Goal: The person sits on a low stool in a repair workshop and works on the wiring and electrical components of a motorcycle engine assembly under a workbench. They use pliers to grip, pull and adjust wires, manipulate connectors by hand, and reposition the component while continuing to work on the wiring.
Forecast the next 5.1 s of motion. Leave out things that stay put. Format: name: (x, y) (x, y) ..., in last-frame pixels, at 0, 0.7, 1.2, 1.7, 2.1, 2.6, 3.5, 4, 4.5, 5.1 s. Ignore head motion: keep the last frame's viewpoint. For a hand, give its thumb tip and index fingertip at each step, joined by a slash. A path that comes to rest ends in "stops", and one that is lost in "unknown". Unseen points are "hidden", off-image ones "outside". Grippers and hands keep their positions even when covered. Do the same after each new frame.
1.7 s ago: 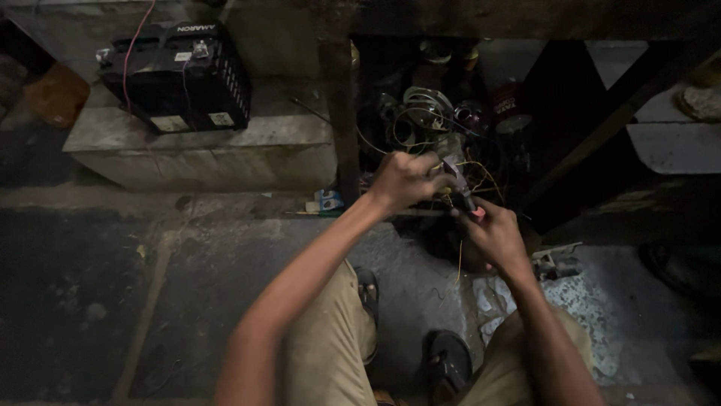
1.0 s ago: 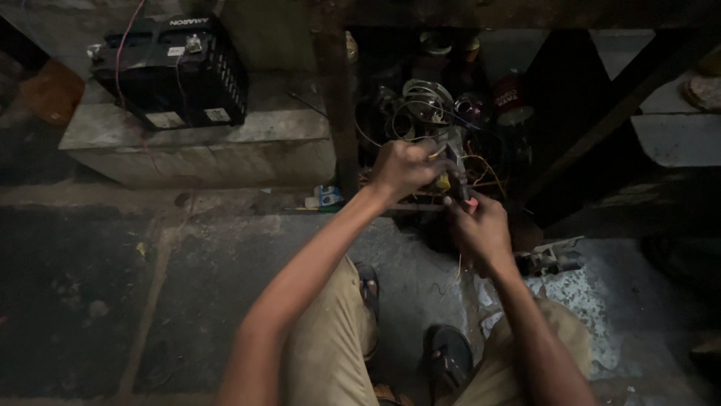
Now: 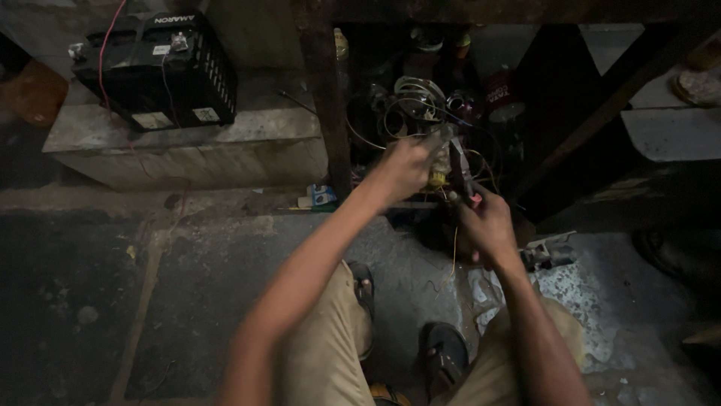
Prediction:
red-handled pliers: (465, 185) (456, 187) (476, 183) (460, 187) (460, 188) (460, 189) (469, 179) (486, 185) (479, 188) (437, 159)
thin yellow wire: (464, 152) (459, 152) (456, 149) (460, 149) (459, 149) (458, 153) (455, 161) (465, 150) (447, 150) hidden
left hand: (431, 158)/(446, 148) (447, 165)/(429, 152) (448, 154)/(447, 136) (434, 154)/(440, 142) (436, 162)/(440, 148) (442, 166)/(439, 151) (459, 159)/(443, 149) (434, 151)/(438, 140) (406, 154)/(430, 127) (411, 141)/(407, 144)
right hand: (454, 197)/(457, 195) (442, 198)/(446, 209) (460, 195)/(461, 197) (450, 206)/(455, 177) (450, 200)/(461, 185) (450, 204)/(455, 197) (463, 179)/(455, 197) (476, 181)/(472, 190) (470, 180)/(473, 190) (425, 166)/(435, 168)

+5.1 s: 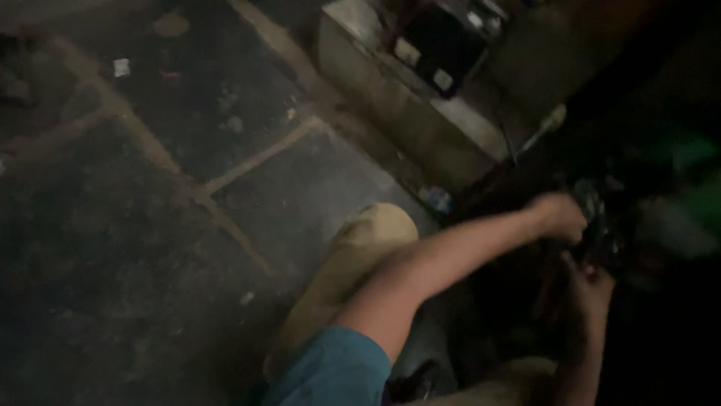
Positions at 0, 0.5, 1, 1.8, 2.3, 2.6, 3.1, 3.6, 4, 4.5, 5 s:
red-handled pliers: (580, 262) (530, 263) (572, 260) (610, 259) (596, 267) (590, 264) (579, 262) (582, 251) (579, 251) (559, 246) (572, 253)
thin yellow wire: hidden hidden hidden hidden hidden hidden (629, 272) (619, 273) (612, 274) (605, 274) (613, 283)
left hand: (570, 232)/(563, 231) (524, 260)/(540, 250) (556, 209)/(559, 208) (626, 205)/(635, 199) (579, 226)/(599, 223) (578, 236)/(590, 238) (572, 239)/(584, 237) (577, 230)/(591, 230) (566, 227)/(586, 227) (564, 225)/(576, 218) (570, 230)/(578, 228)
right hand: (567, 257)/(570, 266) (542, 241)/(541, 247) (587, 241)/(570, 248) (585, 265)/(573, 275) (574, 268)/(566, 269) (570, 266)/(563, 263) (568, 264)/(564, 255) (567, 256)/(589, 243) (573, 258)/(594, 244) (549, 244)/(552, 233) (564, 258)/(565, 253)

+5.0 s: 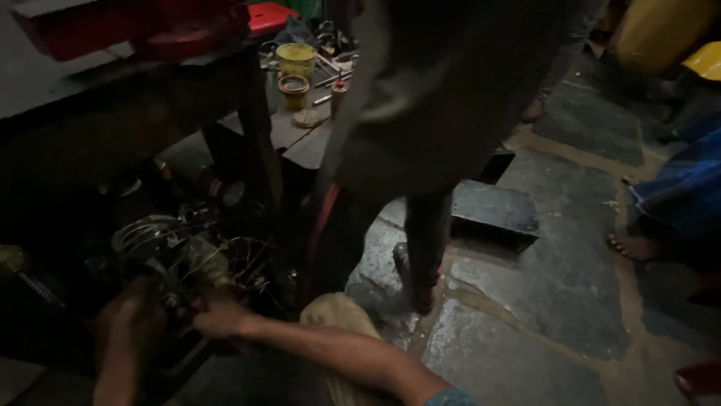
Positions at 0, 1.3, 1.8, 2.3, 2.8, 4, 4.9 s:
red-handled pliers: (180, 299) (221, 277) (219, 266) (219, 273) (204, 270) (197, 252) (195, 263)
thin yellow wire: (220, 248) (199, 258) (199, 255) (198, 256) (201, 253) hidden (189, 254)
left hand: (154, 291)/(153, 280) (195, 290)/(165, 270) (195, 276)/(179, 281) (189, 279)/(177, 284) (182, 268)/(175, 272) (171, 250)/(143, 258) (170, 268)/(155, 279)
right hand: (184, 312)/(181, 302) (232, 290)/(236, 293) (230, 276)/(238, 281) (222, 292)/(228, 281) (208, 288)/(212, 291) (197, 250)/(197, 271) (196, 284)/(202, 280)

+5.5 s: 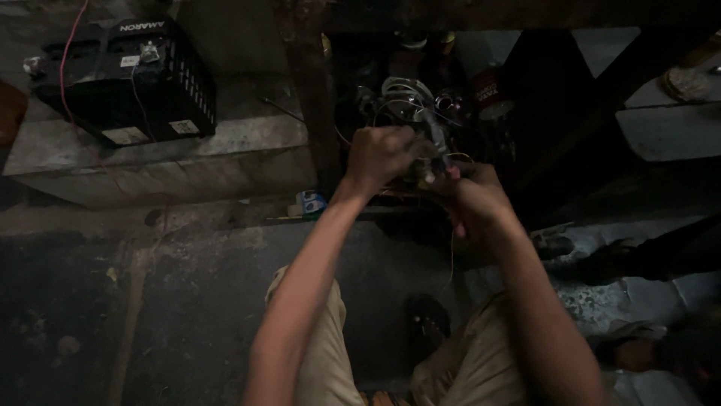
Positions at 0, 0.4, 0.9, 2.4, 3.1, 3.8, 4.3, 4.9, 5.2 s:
red-handled pliers: (443, 161) (500, 150) (520, 157) (457, 157) (456, 162) (457, 154) (487, 156) (457, 171) (456, 172)
left hand: (427, 143)/(415, 144) (453, 150)/(456, 133) (451, 136)/(463, 123) (427, 135)/(431, 95) (440, 145)/(429, 99) (438, 138)/(444, 129) (438, 150)/(454, 138) (438, 166)/(437, 159) (429, 168)/(432, 168)
right hand: (443, 172)/(438, 172) (496, 140)/(494, 137) (510, 142)/(499, 139) (449, 177)/(454, 163) (452, 171)/(456, 153) (443, 176)/(452, 145) (477, 161)/(481, 122) (444, 185)/(442, 185) (453, 189)/(444, 189)

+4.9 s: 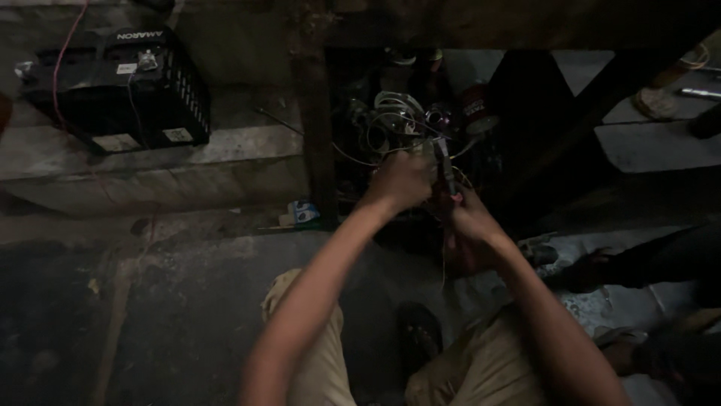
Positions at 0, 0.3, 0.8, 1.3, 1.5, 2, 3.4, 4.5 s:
red-handled pliers: (449, 183) (448, 184) (452, 202) (462, 193) (458, 196) (475, 171) (445, 178) (440, 172)
thin yellow wire: (456, 170) (455, 169) (448, 167) (452, 167) (450, 167) (452, 160) hidden (446, 151)
left hand: (432, 178)/(431, 171) (423, 180)/(425, 179) (445, 190)/(430, 181) (441, 182)/(430, 179) (435, 179)/(426, 180) (456, 167)/(445, 160) (425, 166)/(430, 150) (426, 157)/(435, 157)
right hand: (438, 195)/(435, 196) (446, 200)/(437, 200) (445, 217)/(447, 217) (459, 207)/(461, 214) (455, 205)/(457, 214) (463, 176)/(457, 183) (434, 193)/(431, 179) (440, 180)/(446, 152)

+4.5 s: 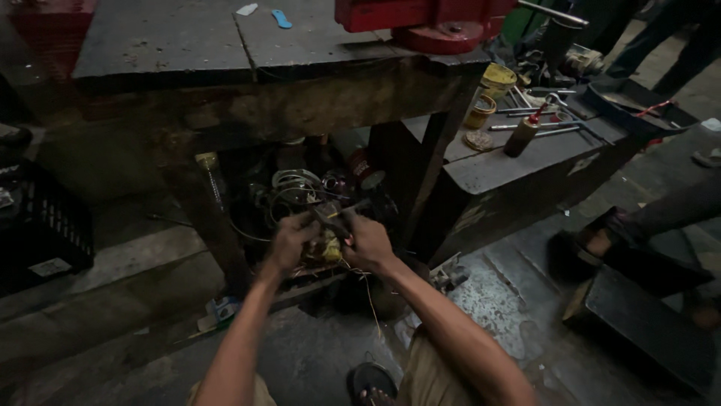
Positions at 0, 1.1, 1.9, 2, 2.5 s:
thin yellow wire: (335, 213) (353, 221) stops
left hand: (319, 222)/(328, 220) (327, 230)/(317, 233) (322, 226)/(310, 227) (322, 224)/(316, 220) (333, 235)/(322, 228)
right hand: (341, 239)/(339, 213) (347, 251)/(349, 257) (332, 246)/(337, 251) (335, 246)/(345, 250) (343, 253)/(348, 254)

